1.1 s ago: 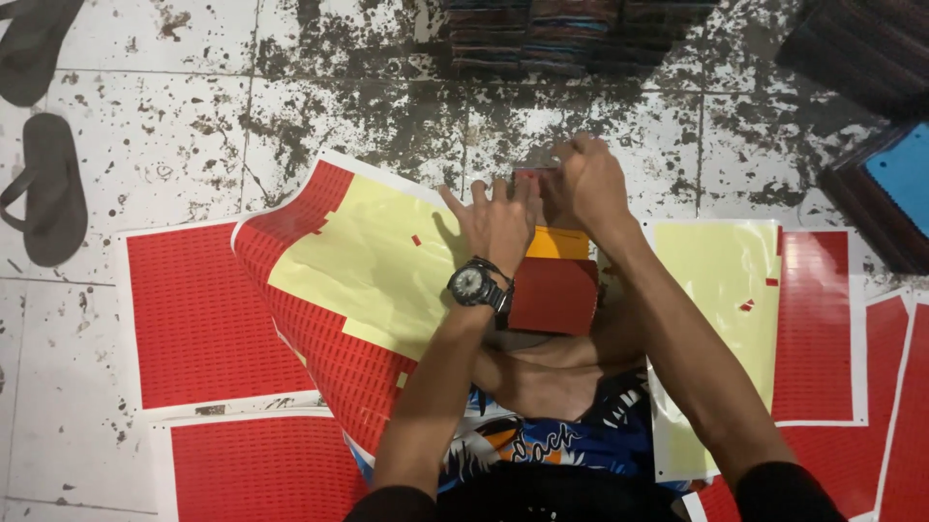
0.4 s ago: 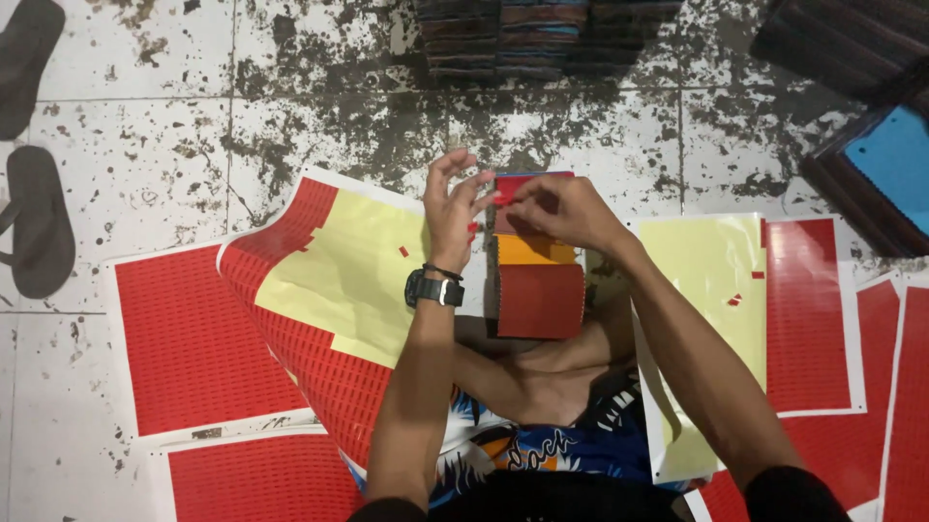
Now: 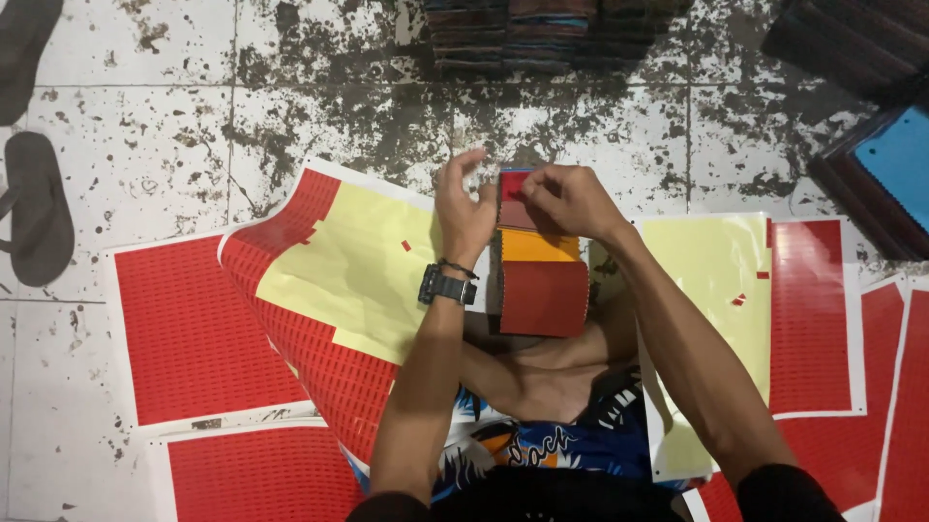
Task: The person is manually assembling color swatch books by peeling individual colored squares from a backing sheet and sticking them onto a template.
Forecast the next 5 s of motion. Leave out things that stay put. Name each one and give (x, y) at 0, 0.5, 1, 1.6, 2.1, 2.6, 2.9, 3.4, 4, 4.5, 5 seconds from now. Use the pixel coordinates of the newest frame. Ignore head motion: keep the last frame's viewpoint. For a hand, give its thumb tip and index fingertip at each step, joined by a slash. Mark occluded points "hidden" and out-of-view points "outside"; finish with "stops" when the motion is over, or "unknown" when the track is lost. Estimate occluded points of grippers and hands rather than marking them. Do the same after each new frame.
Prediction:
small red sticker: hidden hidden hidden (495, 221) (514, 180) hidden hidden hidden hidden hidden hidden
small red sticker: hidden hidden hidden hidden hidden hidden hidden (478, 222) (511, 192) (509, 181) hidden
left hand: (485, 186)/(483, 153) (503, 204)/(505, 182) (500, 205)/(501, 182) (498, 158)/(509, 143) (501, 199)/(500, 187) (499, 199)/(505, 175) (503, 199)/(507, 176) (477, 155)/(492, 136) (458, 159)/(460, 151) (495, 198)/(501, 187) (497, 202)/(505, 180)
right hand: (529, 196)/(527, 197) (516, 187)/(521, 191) (520, 184)/(527, 180) (510, 221)/(505, 220) (523, 192)/(522, 193) (518, 179)/(523, 181) (532, 174)/(529, 154) (524, 236)/(515, 212) (522, 202)/(519, 202) (521, 188)/(517, 186) (531, 180)/(530, 170)

